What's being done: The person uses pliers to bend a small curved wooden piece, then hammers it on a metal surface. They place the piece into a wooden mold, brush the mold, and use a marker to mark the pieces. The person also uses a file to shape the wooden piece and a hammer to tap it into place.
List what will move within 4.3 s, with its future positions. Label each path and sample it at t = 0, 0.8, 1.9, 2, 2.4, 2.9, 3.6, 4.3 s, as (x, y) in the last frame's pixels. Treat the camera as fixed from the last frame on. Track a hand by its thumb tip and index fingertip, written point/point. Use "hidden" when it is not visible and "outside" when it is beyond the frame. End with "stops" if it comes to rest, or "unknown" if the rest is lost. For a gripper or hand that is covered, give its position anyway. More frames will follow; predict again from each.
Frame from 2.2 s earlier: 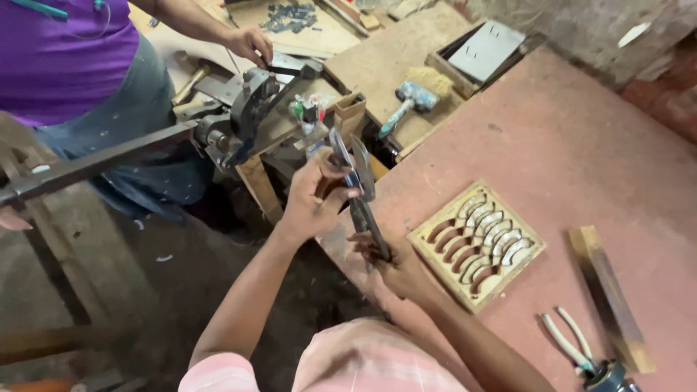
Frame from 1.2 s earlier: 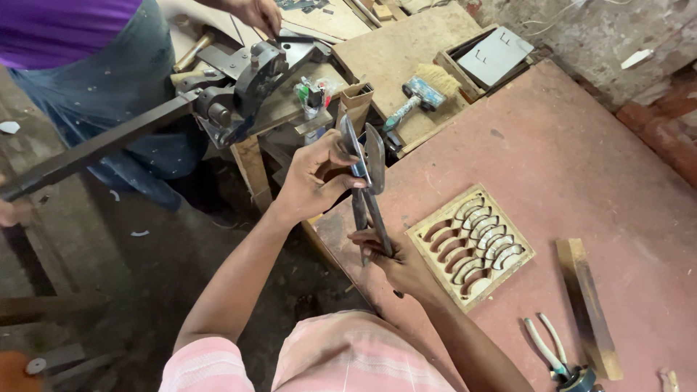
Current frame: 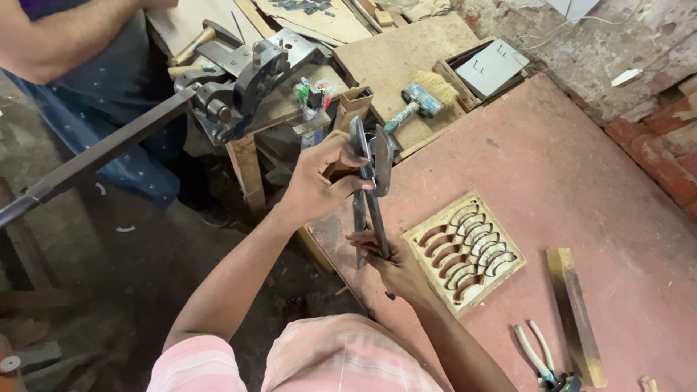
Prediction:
large metal snips: (369, 193) (375, 196) (380, 216) (379, 215) (374, 194) (383, 187) (351, 166) (398, 97)
bent blue steel strip: (366, 172) (373, 174) (384, 203) (384, 204) (379, 177) (389, 175) (351, 149) (412, 75)
left hand: (364, 185)/(354, 169) (373, 190)/(362, 172) (379, 209)/(385, 200) (379, 209)/(380, 201) (375, 192)/(361, 183) (388, 190)/(384, 178) (352, 153)/(341, 144) (402, 81)/(413, 67)
right hand: (363, 252)/(355, 240) (367, 250)/(352, 233) (346, 273)/(354, 255) (346, 269)/(357, 256) (357, 233)/(355, 223) (356, 227)/(351, 215) (325, 239)/(327, 214) (322, 165)/(342, 169)

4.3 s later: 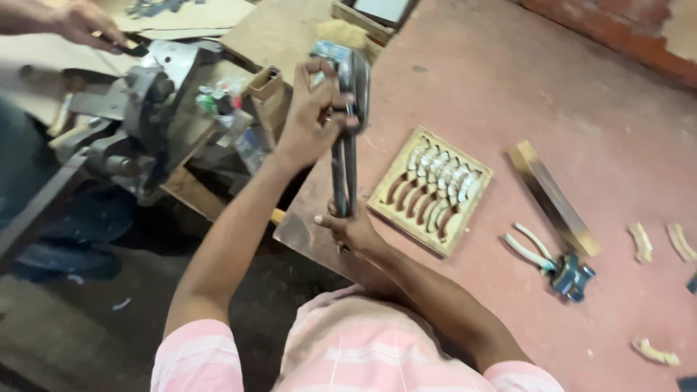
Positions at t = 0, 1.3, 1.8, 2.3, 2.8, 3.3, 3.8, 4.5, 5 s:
large metal snips: (347, 131) (367, 114) hidden hidden hidden hidden hidden hidden hidden
bent blue steel strip: (348, 109) (347, 267) (448, 330) (549, 328) (636, 341) outside outside outside outside
curved wooden piece: (656, 352) (656, 352) (656, 352) (645, 328) outside outside outside outside outside
left hand: (343, 117)/(345, 103) (341, 265)/(341, 246) (439, 330)/(433, 312) (550, 335)/(542, 316) (630, 346)/(629, 325) outside outside outside outside
right hand: (317, 220)/(336, 213) (351, 290)/(363, 274) (461, 368)/(473, 343) (572, 321)/(577, 311) outside outside outside outside outside

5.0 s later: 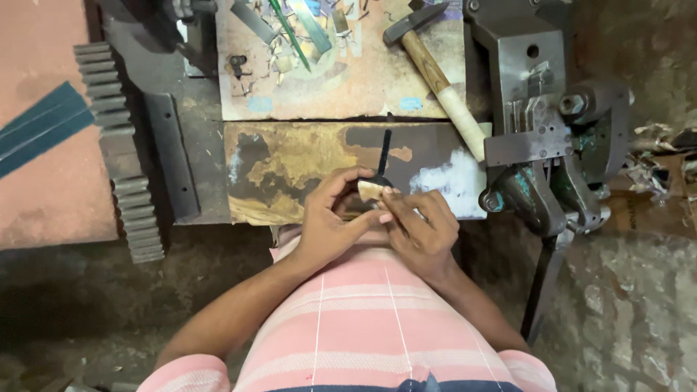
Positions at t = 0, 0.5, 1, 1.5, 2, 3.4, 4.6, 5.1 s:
bent blue steel strip: (378, 182) (371, 162) (376, 170) (371, 180) (378, 190) (333, 149) (334, 140) (331, 150)
curved wooden piece: (371, 191) (375, 172) (379, 181) (375, 173) (382, 184) (323, 146) (319, 144) (315, 151)
hammer with white-wrapped wooden handle: (438, 83) (438, 83) (438, 83) (438, 83) (438, 83) (385, 195) (378, 186) (402, 184)
left hand: (382, 210)/(373, 175) (352, 172)/(354, 149) (354, 177)/(354, 159) (357, 185)/(356, 162) (360, 197)/(362, 178) (329, 161)/(318, 148) stops
right hand: (386, 209)/(388, 194) (390, 194)/(396, 166) (400, 188)/(401, 177) (385, 199)/(409, 167) (389, 193)/(409, 175) (380, 205)/(386, 210) (367, 199)/(385, 200) (387, 187)/(389, 202)

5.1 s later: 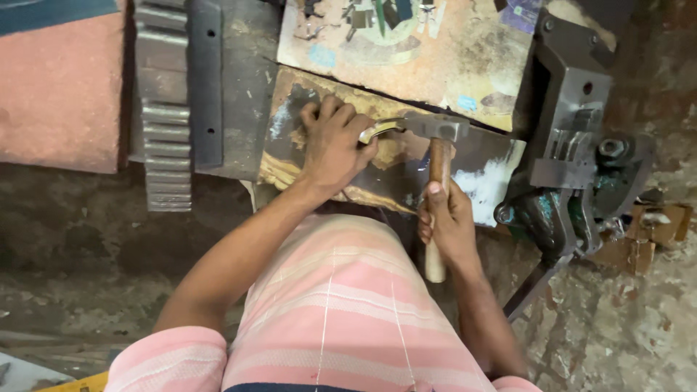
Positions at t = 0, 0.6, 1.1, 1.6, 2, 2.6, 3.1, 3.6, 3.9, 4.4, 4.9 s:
bent blue steel strip: (383, 131) (389, 148) (390, 148) (393, 147) (408, 160) (428, 175) (428, 188) (430, 193) (432, 192) (418, 182) (391, 187)
curved wooden piece: (379, 127) (388, 143) (390, 143) (392, 142) (410, 160) (430, 173) (427, 188) (429, 193) (432, 198) (418, 182) (390, 187)
hammer with white-wrapped wooden handle: (439, 185) (477, 187) (484, 195) stops
left hand: (376, 141)/(370, 126) (378, 154)/(381, 138) (382, 155)/(380, 139) (385, 153)/(381, 138) (398, 170)/(396, 155) (424, 183)/(426, 162) (430, 196)/(438, 171) (426, 206)/(439, 178) (427, 210)/(443, 183) (416, 194)/(417, 169) (388, 199)/(385, 174)
right hand: (433, 185)/(425, 200) (469, 186)/(490, 179) (394, 153)/(413, 138) (397, 150)/(413, 144) (423, 161)/(441, 144) (441, 174)/(455, 158) (443, 180)/(434, 162) (442, 186)/(433, 165) (441, 187)/(434, 170) (433, 177)/(448, 157) (409, 181)/(418, 160)

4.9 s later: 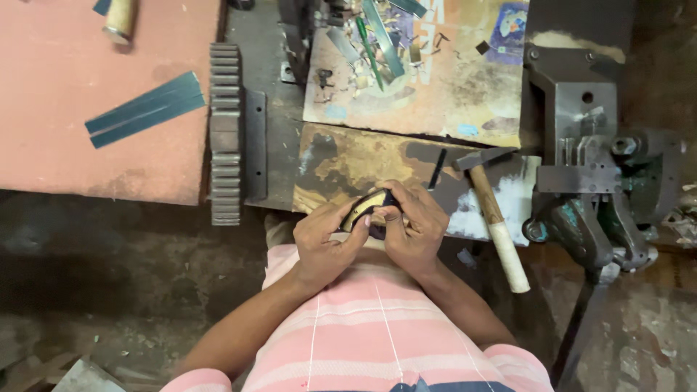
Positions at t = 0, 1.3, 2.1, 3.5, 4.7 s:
bent blue steel strip: (366, 206) (70, 229) outside outside outside
curved wooden piece: (365, 206) (25, 254) outside outside outside
left hand: (366, 216)/(359, 196) (80, 252)/(79, 237) outside outside outside
right hand: (382, 200)/(383, 182) (58, 243)/(66, 209) outside outside outside

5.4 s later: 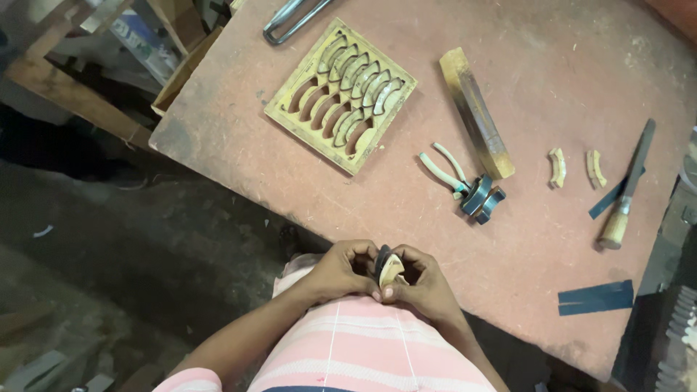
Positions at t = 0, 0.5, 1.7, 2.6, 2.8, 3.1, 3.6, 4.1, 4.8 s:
large metal snips: (294, 19) (294, 19) outside (323, 121) (250, 98) (238, 85) (238, 89) (245, 78) (255, 82)
bent blue steel strip: (381, 262) (312, 218) (198, 209) (201, 134) outside outside (172, 3) (217, 25) (237, 43)
curved wooden piece: (390, 270) (371, 217) (382, 187) stops
left hand: (381, 294)/(382, 269) (334, 238)/(323, 223) (200, 228)/(202, 231) (210, 148)/(193, 134) (130, 3)/outside outside (186, 16)/outside (223, 51)/(195, 21) (251, 72)/(216, 40)
right hand: (384, 293)/(386, 268) (361, 231)/(366, 199) (351, 14)/(357, 15) (330, 219)/(313, 198) (290, 180)/(276, 168) (280, 159)/(267, 151) (280, 163)/(264, 144) (282, 162)/(266, 131) (289, 169)/(271, 125)

